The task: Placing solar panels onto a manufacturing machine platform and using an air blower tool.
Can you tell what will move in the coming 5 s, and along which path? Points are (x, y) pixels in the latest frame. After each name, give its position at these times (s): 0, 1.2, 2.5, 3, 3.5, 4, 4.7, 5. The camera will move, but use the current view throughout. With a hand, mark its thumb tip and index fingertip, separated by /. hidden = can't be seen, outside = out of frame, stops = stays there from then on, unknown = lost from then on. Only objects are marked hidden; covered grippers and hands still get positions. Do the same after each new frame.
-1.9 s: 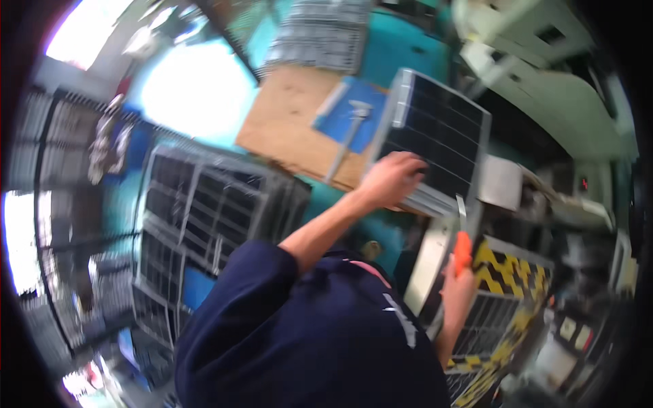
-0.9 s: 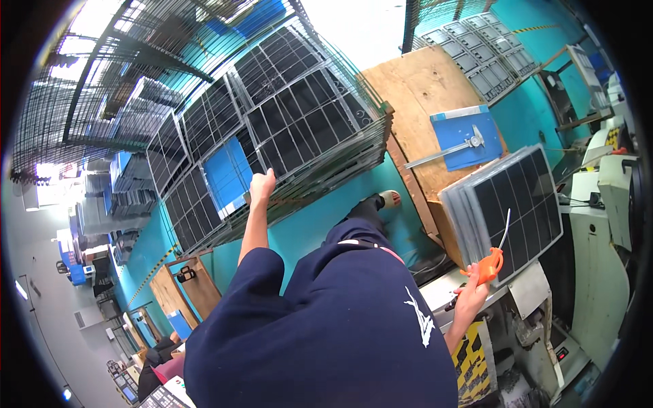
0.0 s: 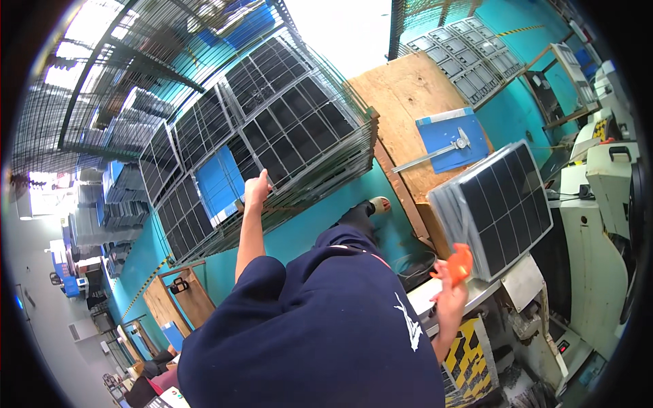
orange air blow gun: (459, 264) (289, 114) (330, 172) (365, 207) (378, 253) (465, 297) outside outside
left hand: (266, 168)/(269, 184) (256, 113)/(260, 108) (264, 106)/(265, 106) (299, 96)/(300, 95) (376, 112)/(374, 110) (473, 183)/(482, 178) (509, 230)/(519, 228) (510, 227)/(518, 225)
right hand: (446, 268)/(440, 263) (289, 125)/(308, 128) (323, 188)/(341, 196) (355, 220)/(367, 231) (367, 267)/(373, 269) (453, 299)/(438, 301) outside/(354, 404) outside/(344, 407)

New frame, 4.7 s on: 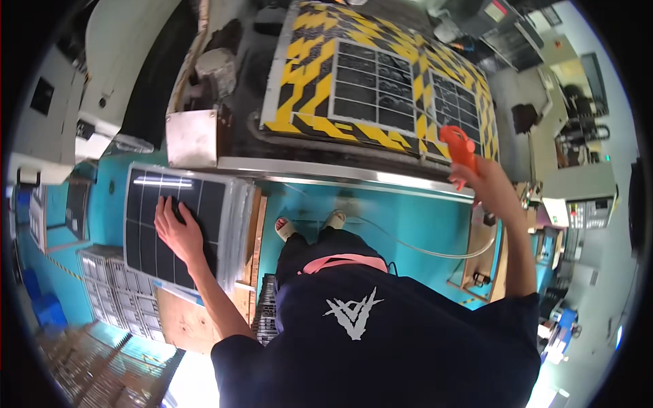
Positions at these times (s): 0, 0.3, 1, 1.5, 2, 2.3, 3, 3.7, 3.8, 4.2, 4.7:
orange air blow gun: (459, 149) (456, 153) (484, 150) (511, 184) (512, 184) (502, 192) (505, 168) (507, 143) (504, 144) (470, 155) (503, 135)
right hand: (450, 169)/(453, 177) (453, 169)/(462, 185) (487, 168)/(501, 185) (513, 199)/(521, 214) (511, 198)/(519, 212) (500, 204)/(505, 215) (503, 178)/(504, 185) (503, 152)/(504, 157) (498, 155)/(499, 158) (469, 165)/(473, 169) (497, 138)/(498, 147)

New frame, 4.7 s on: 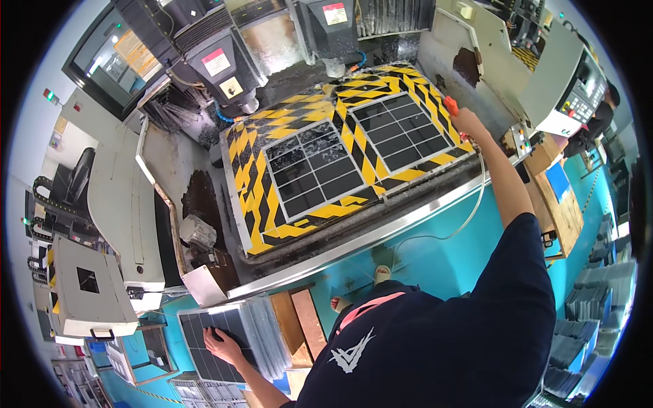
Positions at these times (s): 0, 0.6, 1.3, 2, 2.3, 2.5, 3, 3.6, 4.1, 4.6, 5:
orange air blow gun: (452, 108) (432, 115) (473, 123) (495, 163) (496, 160) (460, 163) (408, 146) (399, 133) (399, 214) (415, 189) (418, 176)
right hand: (448, 116)/(458, 122) (429, 125)/(435, 133) (471, 131)/(477, 142) (495, 175)/(502, 182) (491, 174)/(498, 180) (458, 174)/(467, 182) (408, 156)/(420, 164) (396, 152)/(407, 155) (400, 226)/(409, 226) (414, 200)/(423, 206) (413, 192)/(421, 196)

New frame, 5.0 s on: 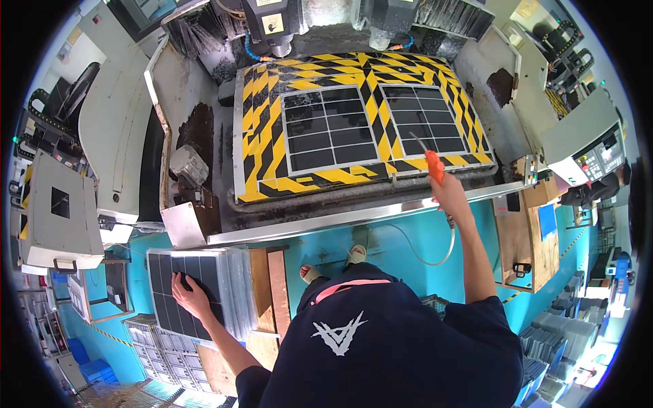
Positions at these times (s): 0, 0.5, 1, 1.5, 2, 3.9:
orange air blow gun: (435, 167) (380, 168) (398, 132) (356, 171) (322, 145) (323, 105)
right hand: (427, 181)/(431, 188) (379, 181)/(389, 182) (392, 141)/(399, 153) (355, 183)/(367, 187) (326, 158)/(341, 156) (320, 119)/(332, 112)

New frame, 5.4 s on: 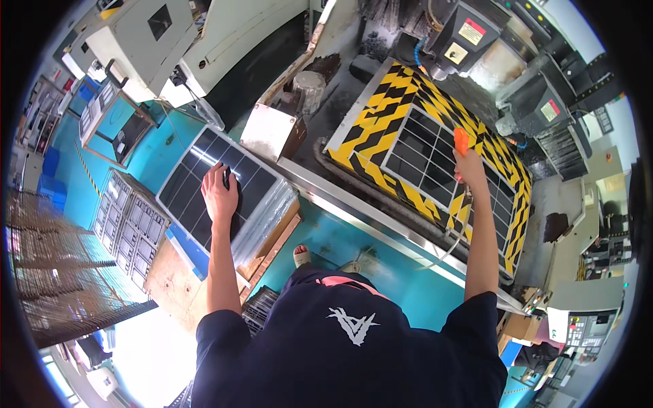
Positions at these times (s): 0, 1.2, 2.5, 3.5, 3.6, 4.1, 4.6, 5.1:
orange air blow gun: (461, 142) (346, 256) (355, 258) (432, 153) (427, 134) (420, 100) (418, 96) (414, 92)
left hand: (231, 176)/(225, 167) (228, 176)/(219, 167) (206, 161)/(219, 162) (241, 154)/(226, 141) stops
right hand: (449, 150)/(454, 165) (341, 268)/(349, 260) (350, 272)/(360, 269) (425, 163)/(434, 170) (422, 144)/(431, 151) (418, 114)/(421, 120) (415, 107)/(421, 111) (412, 104)/(418, 106)

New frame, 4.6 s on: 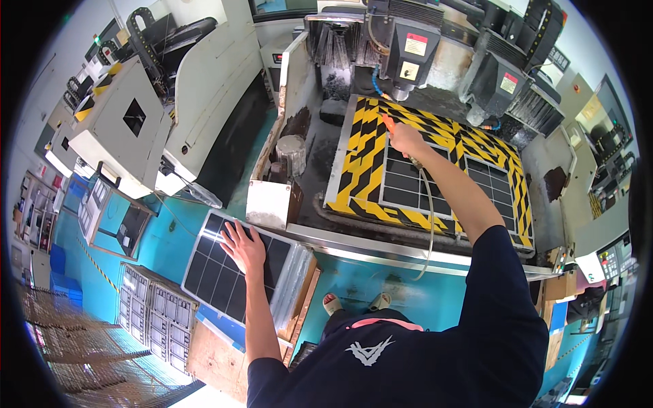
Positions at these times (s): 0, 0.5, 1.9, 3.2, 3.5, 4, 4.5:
orange air blow gun: (390, 124) (384, 122) (510, 192) (492, 172) (492, 171) (489, 170) (497, 168)
left hand: (252, 229)/(234, 222) (253, 231)/(236, 223) (425, 211)/(422, 199) (412, 226)/(408, 220) (409, 231)/(406, 224) (398, 222)/(396, 217) (397, 217)/(396, 215)
right hand: (391, 136)/(397, 138) (387, 133)/(392, 133) (505, 198)/(506, 206) (488, 178)/(492, 182) (489, 178)/(492, 182) (487, 176)/(490, 180) (492, 174)/(496, 179)

